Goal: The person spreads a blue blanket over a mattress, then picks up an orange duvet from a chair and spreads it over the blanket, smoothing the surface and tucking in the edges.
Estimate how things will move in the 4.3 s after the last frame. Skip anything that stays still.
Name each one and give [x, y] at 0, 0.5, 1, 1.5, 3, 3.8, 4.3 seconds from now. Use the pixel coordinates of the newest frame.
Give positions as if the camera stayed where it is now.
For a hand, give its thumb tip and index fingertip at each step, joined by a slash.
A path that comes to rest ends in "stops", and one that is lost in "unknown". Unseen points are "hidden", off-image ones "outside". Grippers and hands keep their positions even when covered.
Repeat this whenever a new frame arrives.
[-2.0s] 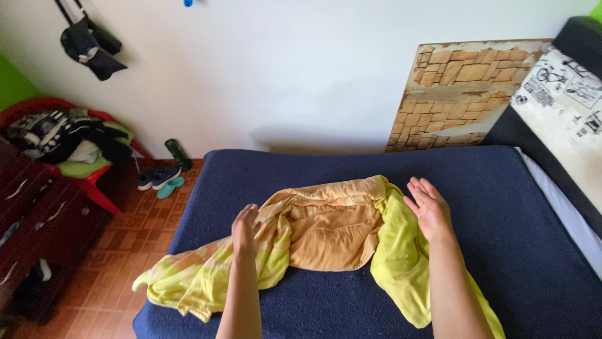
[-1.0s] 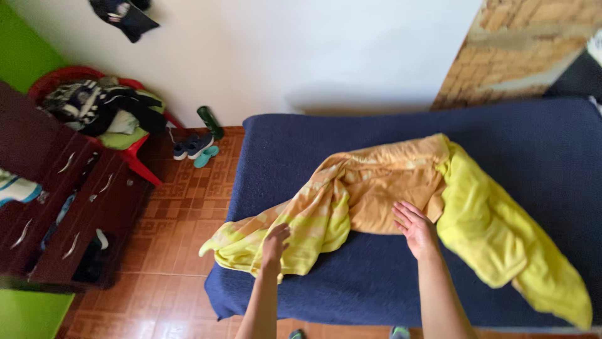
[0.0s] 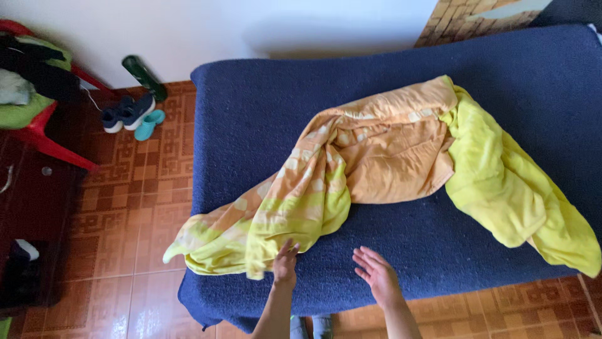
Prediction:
orange and yellow-green duvet: [381, 160] [386, 156] [412, 156] [373, 165] [416, 248] [435, 257] [428, 253]
left hand: [296, 246]/[292, 237] [335, 244]/[335, 243] [319, 250]/[322, 239] [299, 240]/[304, 240] [277, 272]/[284, 276] [287, 219]/[299, 201] [293, 169]/[297, 169]
right hand: [370, 256]/[361, 248] [360, 235]/[330, 244] [370, 240]/[378, 221] [311, 272]/[306, 265] [310, 315]/[289, 302] [265, 227]/[267, 217] [300, 231]/[294, 225]

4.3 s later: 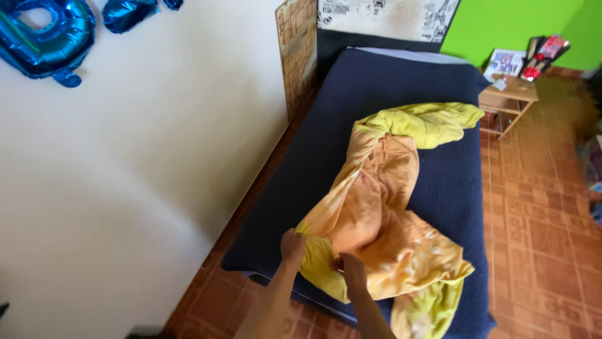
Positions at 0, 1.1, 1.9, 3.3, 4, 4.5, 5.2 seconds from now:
orange and yellow-green duvet: [376, 193] [365, 166] [363, 172] [356, 173] [343, 168] [338, 162] [352, 172]
left hand: [304, 233]/[302, 232] [206, 219]/[199, 214] [281, 236]/[286, 247] [288, 251]/[295, 254] [297, 244]/[305, 240] [340, 248]/[349, 248] [334, 232]/[343, 231]
right hand: [344, 255]/[336, 259] [325, 263]/[322, 265] [339, 263]/[337, 260] [361, 251]/[354, 247] [372, 258]/[369, 249] [398, 266]/[376, 250] [488, 265]/[474, 250]

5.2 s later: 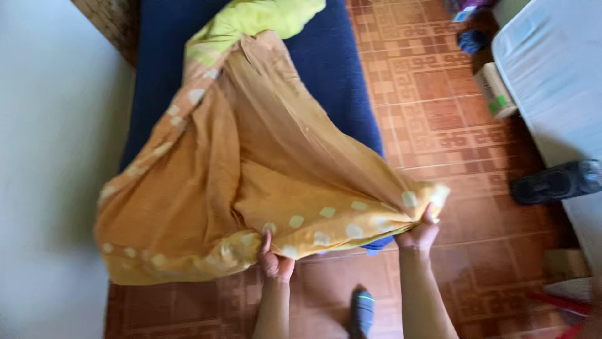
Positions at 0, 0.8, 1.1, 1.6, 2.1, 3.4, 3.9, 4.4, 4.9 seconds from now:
left hand: [263, 233]/[273, 224] [297, 269]/[298, 264] [295, 246]/[294, 234] [268, 268]/[266, 240] outside/[220, 322] outside outside outside/[26, 118] outside/[36, 96]
right hand: [434, 205]/[416, 190] [433, 260]/[417, 258] [444, 244]/[423, 232] [485, 267]/[458, 240] [479, 309]/[447, 274] [198, 198]/[178, 172] [151, 131]/[144, 107] [96, 172]/[110, 145] [88, 165]/[103, 143]

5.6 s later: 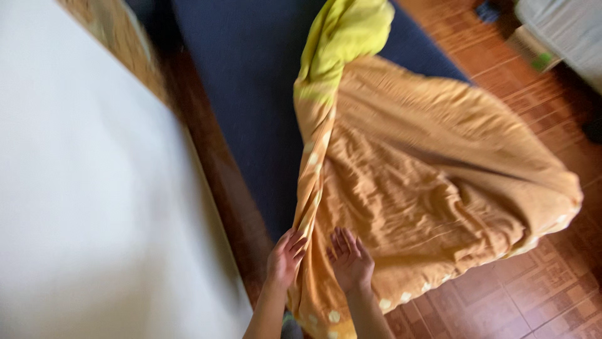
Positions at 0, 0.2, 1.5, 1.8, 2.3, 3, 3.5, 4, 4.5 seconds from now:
orange and yellow-green duvet: [395, 160] [395, 160] [372, 149] [378, 150] [373, 154] [372, 157] [365, 150] [358, 150] [361, 141]
left hand: [286, 234]/[293, 228] [306, 224]/[306, 219] [285, 202]/[285, 198] [306, 197]/[309, 192] [268, 186]/[265, 195] [283, 167]/[286, 168] [290, 147]/[293, 147] [252, 166]/[242, 164] [277, 135]/[281, 136]
right hand: [359, 239]/[343, 227] [350, 224]/[336, 215] [339, 203]/[328, 199] [333, 197]/[323, 192] [337, 194]/[329, 190] [324, 185]/[319, 183] [302, 184]/[296, 176] [282, 173]/[280, 171] [315, 140]/[313, 142]

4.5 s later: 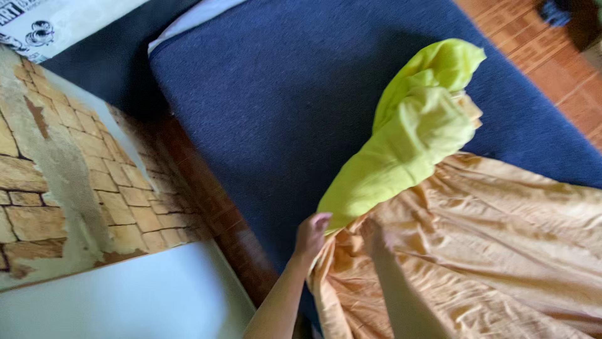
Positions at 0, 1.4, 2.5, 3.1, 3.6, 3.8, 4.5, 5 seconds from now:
orange and yellow-green duvet: [437, 221] [424, 198] [388, 163] [393, 166] [388, 155] [388, 152] [382, 155] [350, 158]
left hand: [326, 221]/[329, 218] [301, 201]/[308, 198] [248, 147]/[262, 146] [251, 142]/[255, 144] [291, 149]/[284, 149] [293, 152]/[296, 155] [263, 129]/[264, 127] [241, 115]/[240, 113]
right hand: [371, 213]/[366, 212] [330, 173]/[325, 157] [279, 134]/[277, 142] [322, 135]/[322, 133] [312, 120]/[314, 109] [311, 118]/[314, 107] [323, 119]/[334, 102] [355, 93]/[360, 93]

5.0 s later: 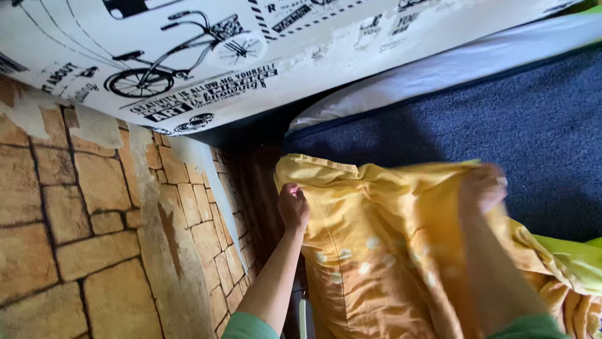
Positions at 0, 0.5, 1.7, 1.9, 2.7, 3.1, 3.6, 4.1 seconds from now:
orange and yellow-green duvet: [437, 278] [451, 275] [450, 291] [451, 296] outside outside outside outside
left hand: [298, 189]/[296, 184] [301, 177]/[291, 173] [303, 183]/[303, 184] [301, 188]/[302, 189] outside outside outside outside
right hand: [438, 183]/[443, 183] [371, 176]/[383, 153] [378, 195]/[383, 184] [388, 204]/[397, 190] outside/[380, 330] outside outside outside

